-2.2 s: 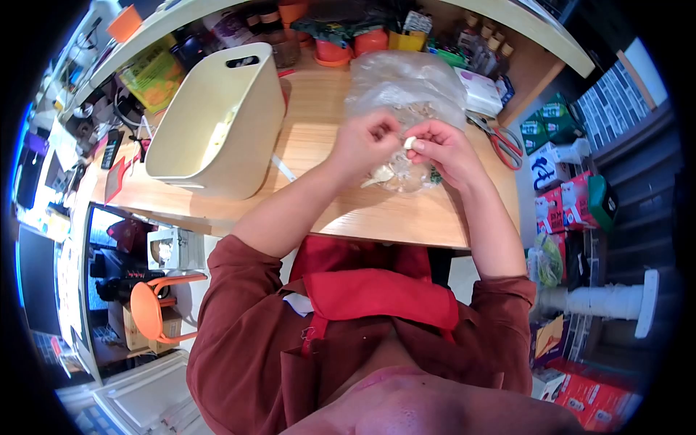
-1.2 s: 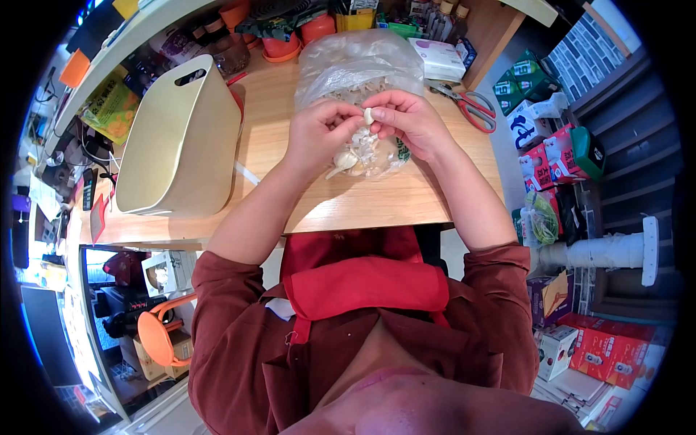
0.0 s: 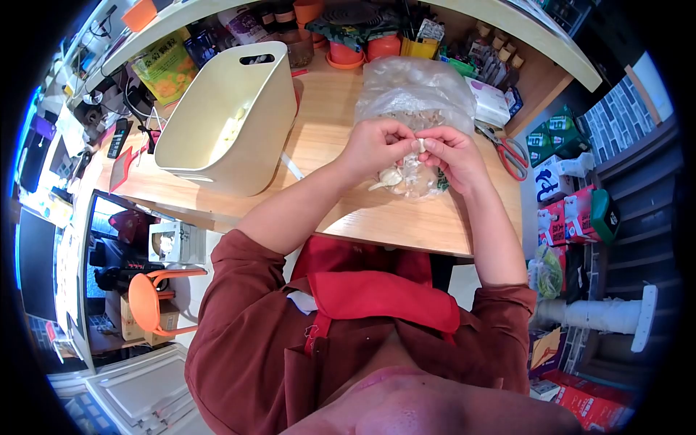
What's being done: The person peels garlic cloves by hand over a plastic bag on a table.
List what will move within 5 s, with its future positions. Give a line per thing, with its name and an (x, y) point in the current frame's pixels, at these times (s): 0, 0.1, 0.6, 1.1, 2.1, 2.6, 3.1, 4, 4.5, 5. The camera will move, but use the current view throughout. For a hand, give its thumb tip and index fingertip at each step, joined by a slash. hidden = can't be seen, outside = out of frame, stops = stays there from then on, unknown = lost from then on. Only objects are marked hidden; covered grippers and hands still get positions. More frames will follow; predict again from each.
garlic clove: (421, 145) (420, 145) (420, 146) (419, 145) (420, 143) (422, 138) (422, 138) (421, 140) (435, 131) (437, 148)
left hand: (416, 144)/(413, 142) (416, 145)/(413, 143) (416, 145)/(414, 143) (416, 144)/(415, 143) (413, 141)/(413, 138) (413, 141)/(415, 135) (417, 143)/(418, 135) (416, 139)/(417, 132) (412, 170)/(413, 152) (406, 183)/(414, 163)
right hand: (428, 142)/(420, 135) (428, 143)/(419, 136) (427, 144)/(419, 136) (428, 144)/(420, 136) (428, 140)/(420, 133) (431, 138)/(420, 128) (435, 134)/(427, 133) (432, 137)/(421, 133) (444, 129)/(434, 124) (440, 142)/(432, 130)

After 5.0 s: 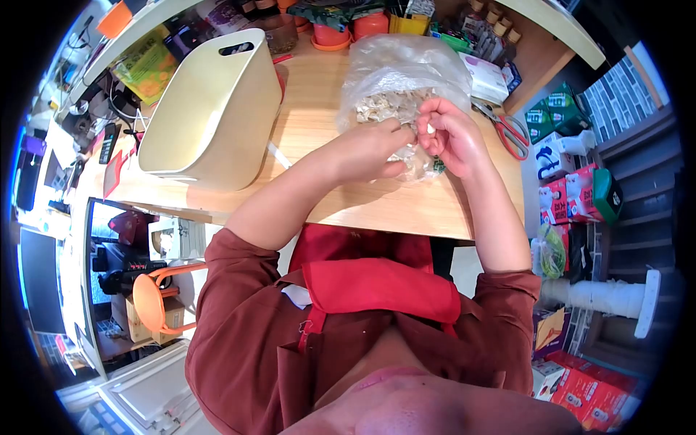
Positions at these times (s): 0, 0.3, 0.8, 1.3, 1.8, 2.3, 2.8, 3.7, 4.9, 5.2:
garlic bulb with stem: (394, 160) (393, 127) (397, 130) (399, 132) (397, 137) (393, 131) (394, 157) (383, 161) stops
left hand: (399, 166)/(406, 145) (401, 132)/(400, 114) (397, 112)/(395, 110) (396, 110)/(399, 117) (396, 114)/(399, 121) (395, 108)/(400, 115) (408, 156)/(404, 152) (405, 123)/(406, 121) stops
right hand: (433, 121)/(424, 110) (438, 128)/(432, 115) (398, 127)/(409, 134) (398, 123)/(406, 134) (400, 126)/(404, 139) (414, 117)/(404, 132) (416, 128)/(409, 111) stops

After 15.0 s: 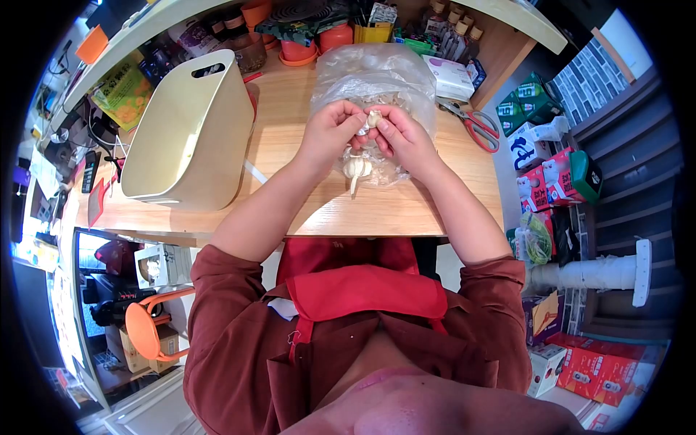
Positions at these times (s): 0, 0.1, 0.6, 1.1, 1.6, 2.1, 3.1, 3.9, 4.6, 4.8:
right hand: (379, 121)/(368, 113) (377, 123)/(369, 111) (380, 119)/(373, 111) (375, 127)/(375, 116) (374, 133)/(374, 123) (367, 137)/(369, 125) (374, 131)/(373, 118) (375, 133)/(367, 113) (374, 139)/(365, 120) (373, 139)/(363, 121)

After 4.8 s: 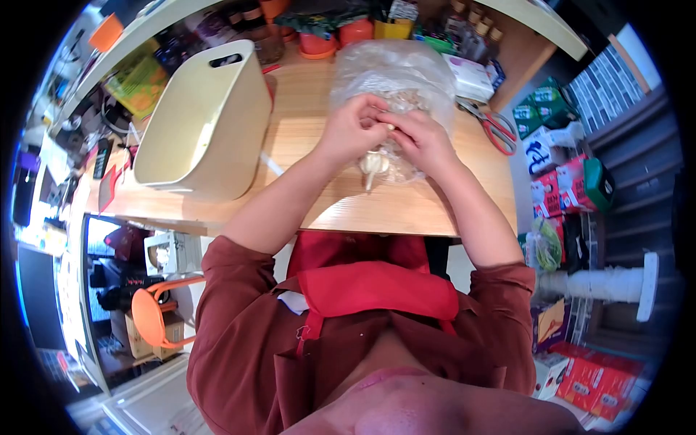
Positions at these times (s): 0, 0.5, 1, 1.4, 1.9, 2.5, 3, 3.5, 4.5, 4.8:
garlic bulb with stem: (374, 164) (374, 164) (374, 164) (374, 166) (381, 128) (384, 137) (373, 128) (386, 169) (376, 168) (376, 168)
garlic clove: (389, 126) (389, 123) (415, 109) (420, 131) hidden hidden hidden hidden hidden hidden
left hand: (384, 127)/(385, 110) (379, 126)/(384, 111) (386, 123)/(391, 107) (379, 175)/(382, 152) (384, 112)/(380, 120) (381, 116)/(376, 122) (369, 107)/(377, 118) (394, 164)/(384, 161) (387, 128)/(389, 126) (387, 129)/(390, 128)
right hand: (392, 135)/(382, 117) (389, 132)/(380, 113) (425, 104)/(405, 104) (417, 117)/(411, 118) (386, 130)/(390, 149) (389, 126)/(391, 150) (400, 120)/(392, 135) (401, 121)/(395, 114) (395, 133)/(390, 116) (394, 134)/(390, 117)

